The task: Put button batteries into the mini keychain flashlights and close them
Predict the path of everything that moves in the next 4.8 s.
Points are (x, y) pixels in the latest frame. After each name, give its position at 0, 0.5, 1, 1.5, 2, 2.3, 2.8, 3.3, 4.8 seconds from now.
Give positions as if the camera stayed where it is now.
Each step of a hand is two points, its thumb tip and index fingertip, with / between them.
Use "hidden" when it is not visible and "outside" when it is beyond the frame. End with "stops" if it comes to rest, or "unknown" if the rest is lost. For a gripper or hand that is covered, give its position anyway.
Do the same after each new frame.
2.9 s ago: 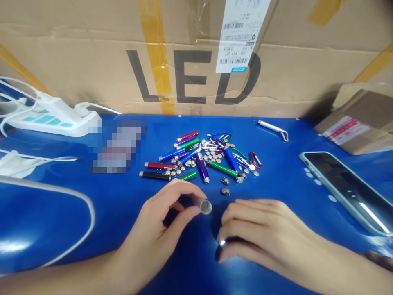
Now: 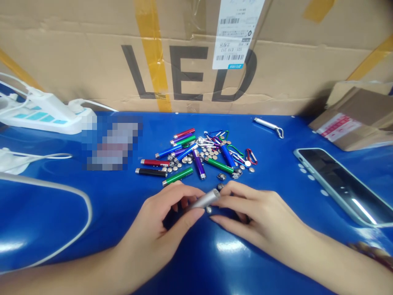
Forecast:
silver flashlight body: (206, 200) (206, 205) (206, 205) (209, 214) (201, 198) (202, 199) (207, 210) (213, 231) (186, 185)
button battery: (209, 210) (214, 219) (226, 195) hidden hidden hidden hidden hidden hidden
metal flashlight end cap: (235, 175) (235, 175) (235, 175) (235, 175) (235, 175) (234, 174) (224, 208) (232, 231) (194, 173)
left hand: (200, 204)/(208, 201) (202, 209)/(211, 207) (201, 209)/(208, 207) (204, 218)/(214, 216) (196, 204)/(206, 199) (197, 204)/(204, 203) (201, 211)/(209, 211) (205, 232)/(209, 246) (183, 189)/(189, 186)
right hand: (217, 218)/(208, 209) (218, 221)/(214, 217) (236, 201)/(227, 195) (230, 214)/(228, 218) (234, 179)/(236, 166) (240, 176)/(240, 178) (224, 209)/(225, 209) (242, 221)/(235, 231) (236, 176)/(235, 185)

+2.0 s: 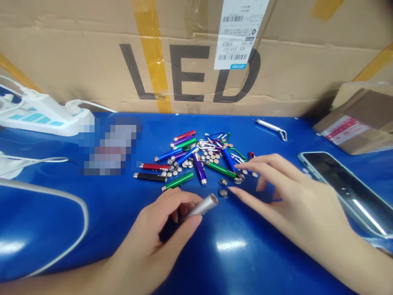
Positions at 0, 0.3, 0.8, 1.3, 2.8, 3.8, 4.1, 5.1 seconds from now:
silver flashlight body: (203, 206) (203, 208) (209, 220) (215, 244) (186, 193) (168, 193) (168, 204) (178, 215)
metal flashlight end cap: (238, 180) (236, 180) (228, 220) (236, 245) (194, 180) (170, 179) (167, 185) (184, 204)
silver carabiner clip: hidden hidden hidden hidden hidden (209, 160) (214, 198) (207, 217)
left hand: (197, 213)/(207, 208) (198, 214)/(206, 212) (202, 221)/(211, 220) (206, 246)/(211, 260) (183, 197)/(190, 194) (180, 190)/(177, 202) (193, 199)/(184, 216) (196, 209)/(183, 229)
right hand: (237, 187)/(239, 172) (243, 183)/(243, 184) (227, 221)/(229, 221) (247, 235)/(239, 243) (239, 183)/(238, 193) (216, 165)/(215, 165) (216, 199)/(211, 195) (226, 222)/(210, 218)

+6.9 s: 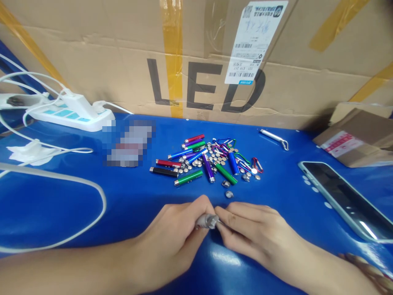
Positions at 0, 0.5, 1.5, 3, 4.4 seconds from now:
silver flashlight body: (203, 221) (213, 221) (240, 180) hidden (290, 134)
metal flashlight end cap: (212, 221) (224, 220) (260, 171) hidden hidden
silver carabiner clip: (219, 220) (227, 210) (280, 168) hidden (300, 147)
left hand: (207, 218)/(202, 233) (214, 226)/(212, 236) (213, 211)/(212, 197) (231, 262)/(235, 243) (194, 172)/(196, 167)
right hand: (220, 225)/(215, 227) (236, 214)/(224, 208) (261, 165)/(250, 166) (280, 135)/(276, 136) (228, 177)/(223, 169)

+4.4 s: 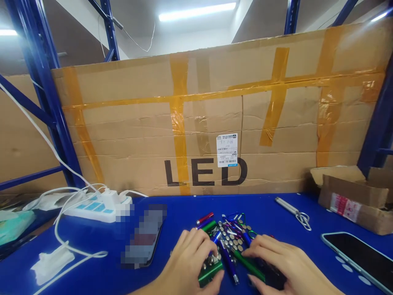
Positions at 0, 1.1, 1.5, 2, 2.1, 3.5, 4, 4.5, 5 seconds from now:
green flashlight body: (210, 273) (215, 266) (214, 284) (215, 282) (215, 281) (215, 266) stops
left hand: (214, 266)/(214, 258) (217, 267)/(219, 266) (217, 279)/(218, 282) (221, 283)/(211, 291) (221, 282)/(213, 292) (218, 266)/(222, 271) stops
right hand: (251, 270)/(242, 259) (249, 269)/(236, 253) (247, 262)/(236, 242) (250, 255)/(237, 246) (250, 249)/(238, 242) (269, 240)/(291, 265) (273, 251)/(290, 264) (298, 284)/(291, 265) (290, 275)/(286, 260)

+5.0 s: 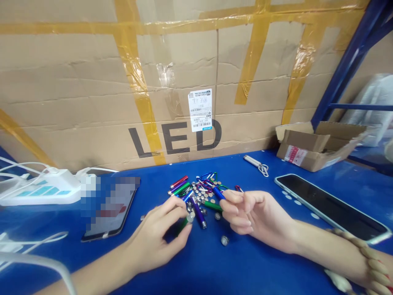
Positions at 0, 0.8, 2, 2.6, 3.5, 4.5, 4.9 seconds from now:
right hand: (246, 214)/(245, 203) (235, 207)/(240, 204) (217, 204)/(232, 206) (216, 204)/(237, 212) (215, 204)/(222, 205) (215, 198)/(213, 188) (214, 200)/(212, 191)

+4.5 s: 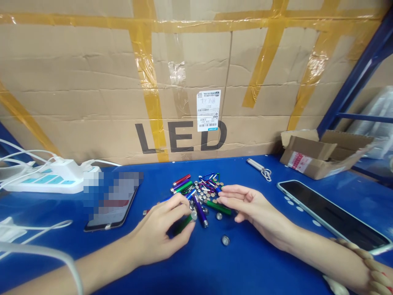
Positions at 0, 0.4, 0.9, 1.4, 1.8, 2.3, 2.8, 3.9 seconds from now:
right hand: (220, 197)/(217, 188) (218, 199)/(216, 191) (219, 200)/(216, 189) (218, 201)/(217, 194) (221, 202)/(220, 201) (227, 204)/(227, 204) (230, 201)/(229, 204) (229, 198)/(232, 206)

